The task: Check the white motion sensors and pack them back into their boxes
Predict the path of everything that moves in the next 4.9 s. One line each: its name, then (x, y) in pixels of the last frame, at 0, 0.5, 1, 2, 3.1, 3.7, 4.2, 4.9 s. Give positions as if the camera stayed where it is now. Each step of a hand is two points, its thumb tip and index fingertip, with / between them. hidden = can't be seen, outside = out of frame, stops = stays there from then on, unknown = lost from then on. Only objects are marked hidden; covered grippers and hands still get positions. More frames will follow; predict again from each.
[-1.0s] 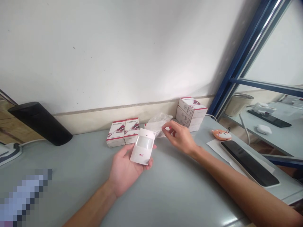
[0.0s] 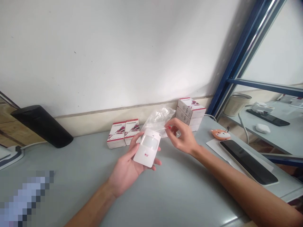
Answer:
white motion sensor: (147, 148) (147, 148) (151, 145) (150, 146) (142, 140) (149, 141) (148, 152) (149, 138)
clear plastic bag: (158, 120) (149, 121) (148, 128) (148, 142) (137, 138) (148, 141) (147, 153) (147, 139)
left hand: (140, 142)/(143, 133) (142, 144)/(143, 134) (146, 146)/(148, 136) (151, 150)/(149, 142) (141, 142)/(134, 128) (148, 149)/(142, 138) (145, 143)/(146, 139) (139, 138)/(143, 148)
right hand: (168, 130)/(166, 130) (157, 134)/(155, 137) (155, 145)/(156, 141) (152, 161)/(151, 154) (154, 137)/(156, 138) (160, 134)/(163, 137) (159, 138)/(163, 143) (160, 130)/(163, 137)

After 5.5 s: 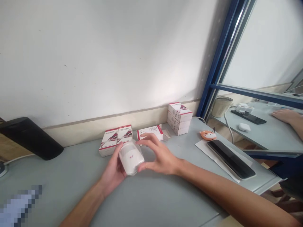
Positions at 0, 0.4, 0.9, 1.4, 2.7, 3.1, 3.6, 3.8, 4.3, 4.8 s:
white motion sensor: (131, 158) (139, 151) (158, 125) (172, 114) (141, 140) hidden hidden hidden hidden hidden
clear plastic bag: (131, 159) (139, 150) (158, 124) (172, 113) (141, 139) hidden hidden hidden hidden hidden
red and white sensor box: (150, 133) (150, 133) (150, 133) (153, 131) (141, 153) (144, 155) (146, 158) stops
left hand: (125, 143)/(132, 147) (142, 160)/(144, 151) (145, 151)/(148, 148) (157, 137)/(152, 121) (146, 155)/(131, 135) (145, 156)/(135, 145) (145, 156)/(142, 149) (144, 155)/(141, 145) (144, 155)/(145, 148) (146, 155)/(143, 147)
right hand: (137, 174)/(135, 147) (139, 174)/(142, 151) (152, 138)/(164, 120) (165, 120)/(178, 109) (143, 150)/(151, 130) (150, 145)/(144, 130) (154, 144)/(144, 140) (153, 145)/(144, 140) (155, 141)/(148, 136) (153, 141)/(149, 137)

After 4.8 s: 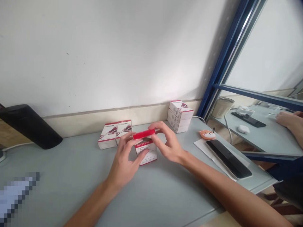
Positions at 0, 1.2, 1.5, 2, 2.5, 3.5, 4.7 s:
red and white sensor box: (145, 150) (120, 136) (108, 126) stops
red and white sensor box: (176, 107) (176, 107) (176, 107) (176, 107) (176, 106) (148, 143) (147, 149)
left hand: (144, 149)/(142, 140) (96, 134)/(101, 131) (93, 132)/(103, 129) (107, 130)/(101, 125) (106, 132)/(99, 126) (141, 154)/(145, 145) (145, 157)/(143, 134)
right hand: (152, 135)/(149, 131) (121, 154)/(118, 138) (106, 140)/(98, 135) (139, 122)/(133, 114) (177, 115)/(182, 105) (150, 145)/(149, 131) (166, 129)/(160, 123)

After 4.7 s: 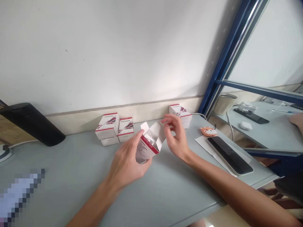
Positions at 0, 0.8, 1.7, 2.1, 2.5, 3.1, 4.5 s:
red and white sensor box: (148, 146) (144, 142) (142, 138) (141, 143) (144, 143) (138, 138) (153, 117)
clear plastic bag: (151, 138) hidden (156, 133) (156, 133) (156, 133) (156, 133) hidden
left hand: (146, 153)/(143, 130) (142, 146)/(146, 130) (140, 144)/(141, 128) (139, 145)/(144, 130) (138, 146)/(146, 133) (136, 143)/(137, 128) (152, 121)/(157, 111)
right hand: (167, 126)/(161, 120) (151, 141)/(150, 138) (161, 130)/(161, 128) (152, 142)/(147, 144) (152, 146)/(149, 150) (162, 134)/(162, 135) unknown

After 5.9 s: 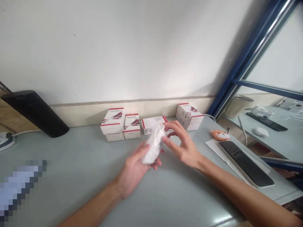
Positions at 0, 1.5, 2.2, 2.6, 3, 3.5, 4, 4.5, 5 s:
white motion sensor: (152, 148) (148, 153) (148, 153) (151, 152) (146, 148) (162, 166) (163, 164) (158, 157) (155, 159)
clear plastic bag: (156, 141) (156, 112) (156, 116) stops
left hand: (148, 144)/(158, 143) (146, 141)/(156, 142) (148, 141)/(153, 141) (149, 144)/(150, 137) (150, 143)/(148, 131) (158, 149)/(171, 151) (159, 154)/(170, 149) (153, 150)/(166, 151) (149, 151)/(163, 152)
right hand: (164, 139)/(160, 130) (163, 109)/(166, 103) (161, 130)/(159, 125) (164, 127)/(160, 125) (162, 124)/(160, 135) (196, 99)/(192, 107) (206, 93)/(202, 105) (209, 94)/(205, 104) (196, 108)/(200, 118)

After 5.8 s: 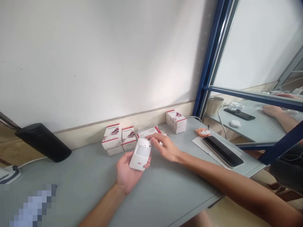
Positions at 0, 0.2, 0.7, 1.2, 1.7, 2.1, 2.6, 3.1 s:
white motion sensor: (141, 154) (135, 151) (132, 150) (143, 154) (142, 155) (139, 155) (144, 149) (147, 146)
clear plastic bag: (147, 125) (147, 125) (140, 128) (149, 130) (151, 129) (141, 131) (142, 128) (142, 137)
left hand: (136, 151)/(144, 147) (130, 148)/(137, 144) (128, 147)/(134, 142) (140, 151)/(146, 144) (139, 150)/(137, 141) (137, 149)/(138, 144) (138, 147)/(139, 143) (145, 152)/(141, 140)
right hand: (152, 139)/(146, 141) (146, 128)/(146, 129) (142, 126)/(140, 126) (153, 136)/(151, 138) (150, 144)/(147, 145) (149, 142)/(147, 142) (148, 138)/(148, 143) (151, 144)/(149, 144)

